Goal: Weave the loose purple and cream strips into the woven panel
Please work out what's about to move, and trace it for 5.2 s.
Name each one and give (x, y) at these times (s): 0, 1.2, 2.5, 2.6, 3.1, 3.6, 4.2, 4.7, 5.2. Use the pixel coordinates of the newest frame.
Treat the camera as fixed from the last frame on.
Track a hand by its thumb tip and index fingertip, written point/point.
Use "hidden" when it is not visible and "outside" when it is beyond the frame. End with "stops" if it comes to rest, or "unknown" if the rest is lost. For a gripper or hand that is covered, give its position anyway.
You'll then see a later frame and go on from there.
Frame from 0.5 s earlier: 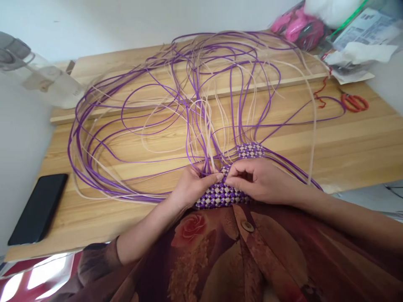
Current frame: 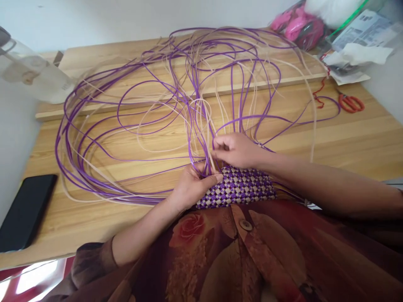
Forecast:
purple and cream woven panel: (236, 183) (241, 186) (234, 187) (234, 188) (227, 187) (224, 188) (235, 187) (235, 187) (229, 188)
cream weaving strip: (212, 153) (248, 119) (210, 143) (210, 144) (214, 162) (212, 178) (236, 198) (237, 199) (221, 189)
left hand: (224, 177)/(219, 179) (223, 182)/(218, 177) (219, 181)/(215, 176) (219, 181)/(215, 176) (220, 182)/(219, 176) (222, 183)/(220, 176) (222, 178)/(218, 176) (223, 179)/(218, 174) (218, 171)/(218, 176)
right hand: (209, 153)/(216, 155) (252, 114)/(253, 118) (211, 148)/(204, 143) (216, 149)/(208, 148) (235, 169)/(219, 165) (219, 191)/(212, 182) (227, 170)/(234, 173) (220, 160)/(225, 162) (223, 171)/(231, 177)

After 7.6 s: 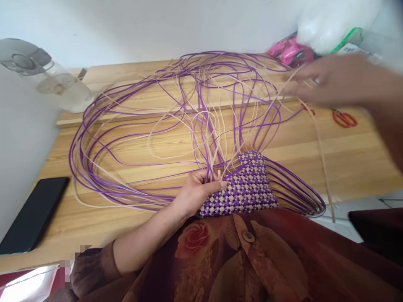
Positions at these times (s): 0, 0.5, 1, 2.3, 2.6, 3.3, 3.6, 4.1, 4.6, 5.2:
purple and cream woven panel: (243, 188) (242, 186) (240, 194) (241, 190) (241, 190) (238, 191) (238, 192) (239, 191) (229, 196) (232, 187)
purple weaving strip: hidden hidden (239, 181) hidden hidden (185, 148) (160, 156) (134, 156) (134, 143) (134, 143)
left hand: (229, 183)/(219, 186) (228, 182)/(218, 186) (227, 182)/(220, 184) (227, 181)/(218, 185) (227, 181)/(218, 185) (226, 182)/(220, 185) (226, 183)/(224, 180) (221, 176)/(221, 175) (224, 180)/(223, 181) (222, 180)/(218, 184)

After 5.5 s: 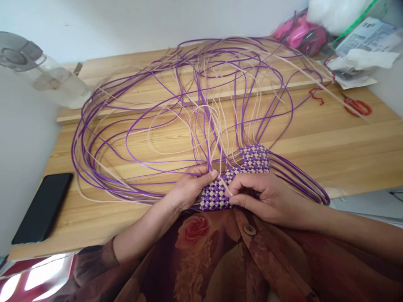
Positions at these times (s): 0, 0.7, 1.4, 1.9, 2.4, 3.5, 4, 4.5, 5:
purple and cream woven panel: (232, 180) (232, 183) (238, 184) (240, 184) (240, 183) (227, 187) (227, 183) (232, 183) (238, 183)
purple weaving strip: (127, 141) (127, 141) (127, 141) (127, 141) (127, 141) (141, 132) (96, 107) (134, 161) (219, 120)
right hand: (232, 198)/(234, 201) (229, 205)/(238, 205) (225, 115)/(230, 119) (214, 117)/(211, 119) unknown

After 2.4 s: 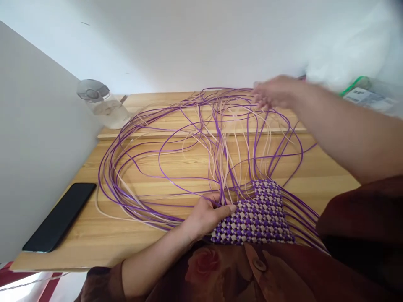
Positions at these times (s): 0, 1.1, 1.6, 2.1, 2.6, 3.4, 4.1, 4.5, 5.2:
purple and cream woven panel: (254, 218) (241, 221) (241, 216) (246, 217) (252, 218) (250, 227) (248, 225) (242, 223) (250, 227)
purple weaving strip: (159, 158) (164, 155) (139, 134) (166, 184) (235, 153) (222, 183) (230, 201) (234, 213) (252, 229)

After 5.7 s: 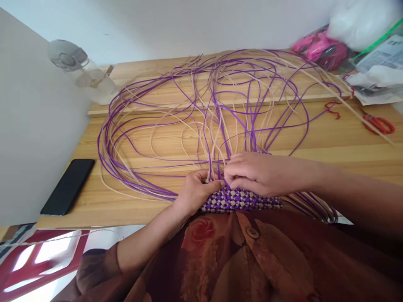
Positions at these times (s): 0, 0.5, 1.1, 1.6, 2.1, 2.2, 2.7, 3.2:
purple weaving strip: (242, 201) (254, 198) (226, 190) (228, 189) (223, 196) (241, 208) (247, 170) (236, 176)
left hand: (227, 183)/(224, 182) (228, 184)/(224, 180) (226, 174)/(225, 177) (228, 175)/(224, 178) (229, 178)/(225, 180) stops
right hand: (228, 180)/(230, 183) (226, 164)/(226, 168) (226, 176)/(236, 183) (231, 176)/(240, 180) (232, 201)/(227, 204) (232, 193)/(225, 195) (228, 166)/(228, 169) (240, 177)/(241, 179)

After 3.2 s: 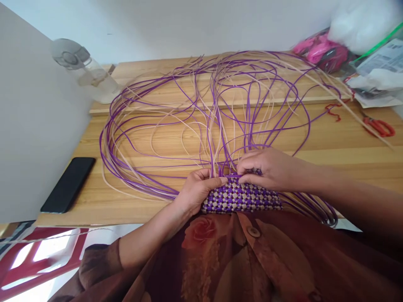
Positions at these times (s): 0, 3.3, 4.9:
purple and cream woven panel: (241, 195) (242, 189) (243, 186)
left hand: (229, 180)/(228, 177) (226, 181)/(224, 180) (220, 176)/(220, 181)
right hand: (240, 178)/(241, 179) (213, 168)/(216, 166) unknown

